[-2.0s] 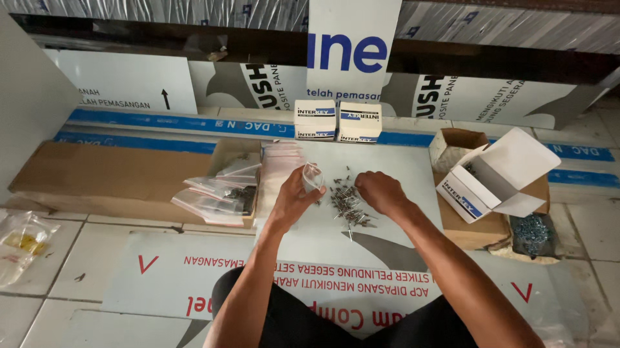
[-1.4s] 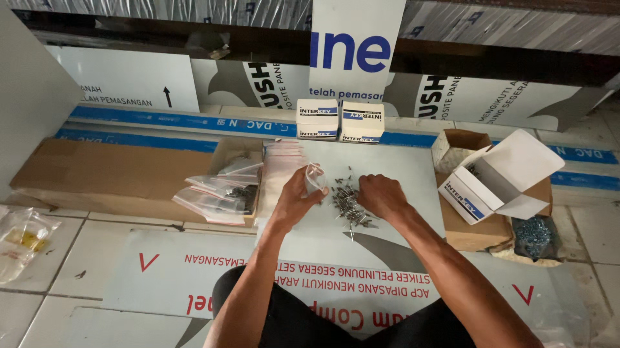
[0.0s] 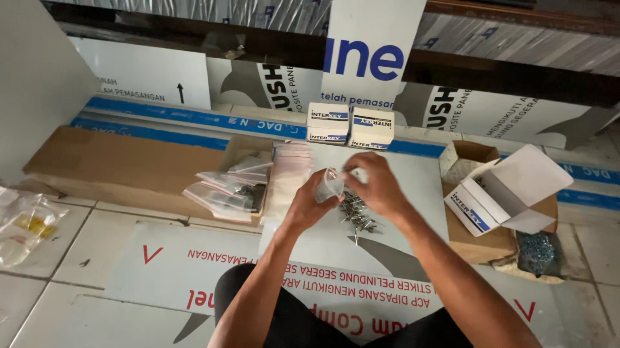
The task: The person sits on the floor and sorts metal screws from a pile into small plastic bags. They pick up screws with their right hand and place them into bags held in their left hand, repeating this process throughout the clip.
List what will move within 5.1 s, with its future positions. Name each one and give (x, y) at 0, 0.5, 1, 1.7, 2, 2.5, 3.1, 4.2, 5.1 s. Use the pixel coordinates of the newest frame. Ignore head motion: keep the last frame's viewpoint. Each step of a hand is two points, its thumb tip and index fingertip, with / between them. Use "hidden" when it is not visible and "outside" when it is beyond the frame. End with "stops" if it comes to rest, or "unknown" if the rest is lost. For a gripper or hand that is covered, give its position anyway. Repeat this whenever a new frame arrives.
small clear zip bag: (329, 186) (326, 185) (327, 185) (335, 185) (332, 187) (334, 186) (359, 185) (383, 181) (369, 198)
left hand: (341, 200)/(333, 169) (343, 193)/(330, 167) (344, 194)/(330, 168) (348, 197)/(334, 168) (345, 197)/(332, 171) (345, 194)/(330, 170) (352, 177)/(351, 167) (378, 197)/(378, 184) (363, 184)/(370, 176)
right hand: (338, 173)/(342, 170) (373, 198)/(369, 193) (377, 210)/(375, 207) (344, 177)/(347, 173) (344, 185)/(348, 183) (348, 175)/(348, 172) (380, 169)/(367, 147) (397, 159)/(386, 174) (375, 203)/(376, 201)

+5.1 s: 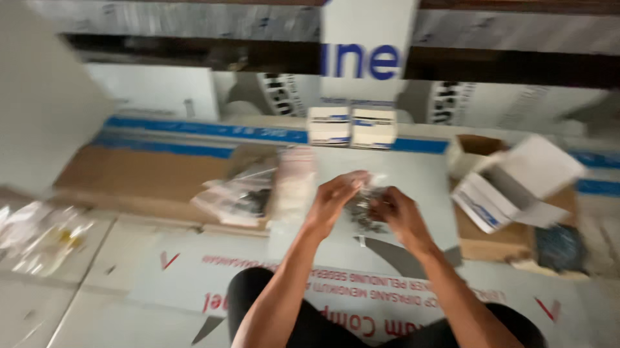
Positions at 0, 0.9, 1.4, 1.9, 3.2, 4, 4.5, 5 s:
small clear zip bag: (368, 196) (251, 164) (250, 154) (250, 144) stops
small clear zip bag: hidden hidden hidden (292, 179) (368, 219) (399, 218) (396, 216) (392, 222)
left hand: (359, 182)/(366, 175) (247, 162)/(246, 160) (269, 170)/(273, 159) (302, 202)/(297, 195) (348, 205)/(349, 199) (403, 208)/(401, 209) (394, 202)/(393, 209) (385, 212)/(383, 215)
right hand: (376, 201)/(377, 199) (420, 216)/(413, 204) (418, 221)/(411, 212) (414, 223)/(410, 215) (389, 222)/(387, 223) (400, 214)/(401, 215) (412, 213)/(414, 206) (400, 219)/(391, 218)

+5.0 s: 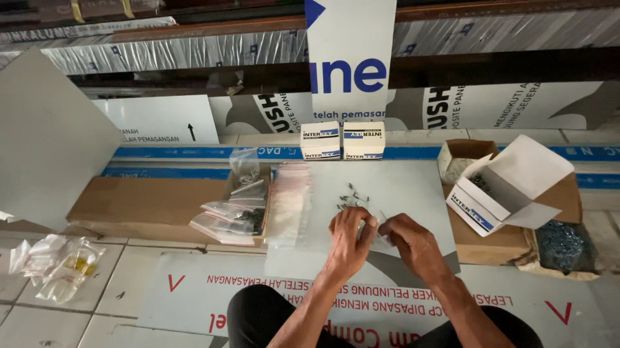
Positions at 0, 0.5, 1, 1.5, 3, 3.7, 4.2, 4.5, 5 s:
small clear zip bag: (381, 233) (368, 226) (362, 242) (380, 213) hidden hidden hidden hidden (348, 223)
left hand: (373, 224)/(371, 226) (362, 225)/(360, 226) (354, 223)/(353, 232) (236, 158)/(239, 125) (271, 167)/(269, 169) (262, 188)/(258, 187) (253, 195)/(252, 195) (257, 167)/(253, 180) (253, 194)/(252, 182)
right hand: (389, 230)/(380, 229) (367, 243)/(372, 236) (368, 250)/(360, 245) (400, 221)/(397, 199) (332, 253)/(334, 208) (262, 233)/(263, 206) (252, 239)/(264, 204) (307, 212)/(305, 203) (364, 221)/(363, 213)

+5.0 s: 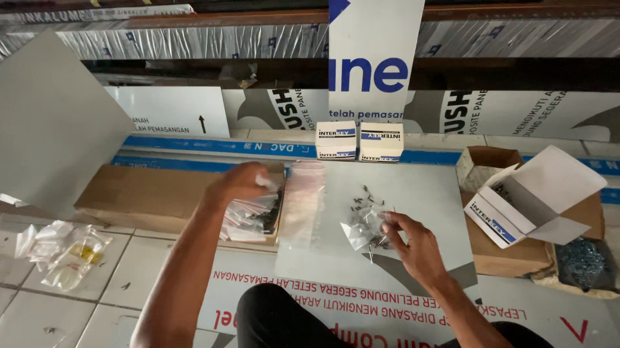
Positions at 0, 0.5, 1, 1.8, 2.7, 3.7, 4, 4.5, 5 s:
small clear zip bag: (366, 228) (372, 223) (361, 235) (340, 240) (343, 238) (353, 229) (346, 230) (337, 227) (349, 224)
small metal screw: (411, 227) (411, 227) (411, 227) (415, 215) hidden hidden hidden hidden hidden
left hand: (267, 191)/(266, 179) (265, 182)/(270, 171) (369, 258)/(363, 205) (364, 249)/(343, 224) (364, 241)/(346, 224) (373, 238)/(353, 216) (368, 231)/(346, 213) (360, 229)/(338, 212) (369, 232)/(348, 208)
right hand: (383, 227)/(382, 218) (393, 223)/(387, 215) (371, 248)/(354, 235) (417, 232)/(415, 225) (399, 202)/(390, 192) (356, 223)/(346, 204) (386, 183)/(379, 179) (376, 209)/(377, 207) (367, 200)/(366, 202)

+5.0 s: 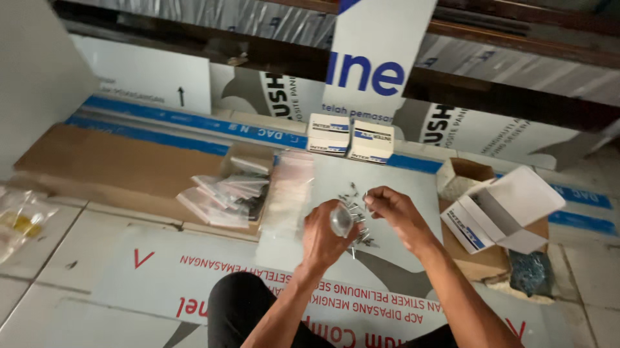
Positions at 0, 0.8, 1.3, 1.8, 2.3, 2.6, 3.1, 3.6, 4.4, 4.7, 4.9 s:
small clear zip bag: (340, 219) (325, 219) (329, 220) (337, 221) (334, 221) (332, 220) stops
left hand: (359, 230)/(340, 204) (346, 221)/(325, 203) (350, 223)/(330, 205) (355, 228)/(335, 205) (350, 226)/(332, 204) stops
right hand: (367, 197)/(363, 199) (361, 222)/(353, 209) (365, 214)/(365, 214) (365, 199)/(362, 203) (372, 189)/(369, 184) (357, 187)/(355, 179) (351, 187)/(354, 183) (343, 202)/(338, 193) (371, 219)/(371, 220) (386, 220)/(383, 215) (389, 234)/(387, 233)

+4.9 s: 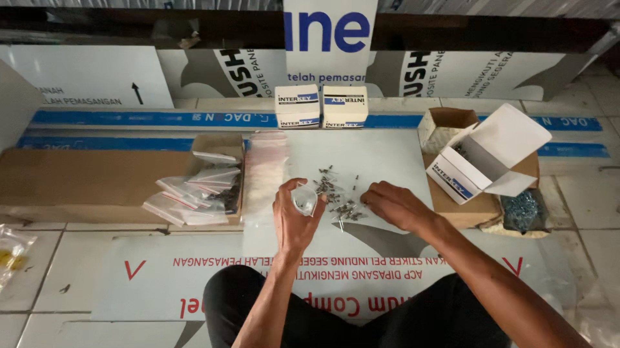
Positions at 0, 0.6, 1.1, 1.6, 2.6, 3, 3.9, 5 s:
right hand: (369, 203)/(368, 202) (333, 194)/(332, 189) (366, 172)/(355, 168) (372, 183)/(369, 187) (322, 198)/(318, 191) (359, 224)/(357, 214) (367, 216)/(363, 209) (370, 195)/(366, 194)

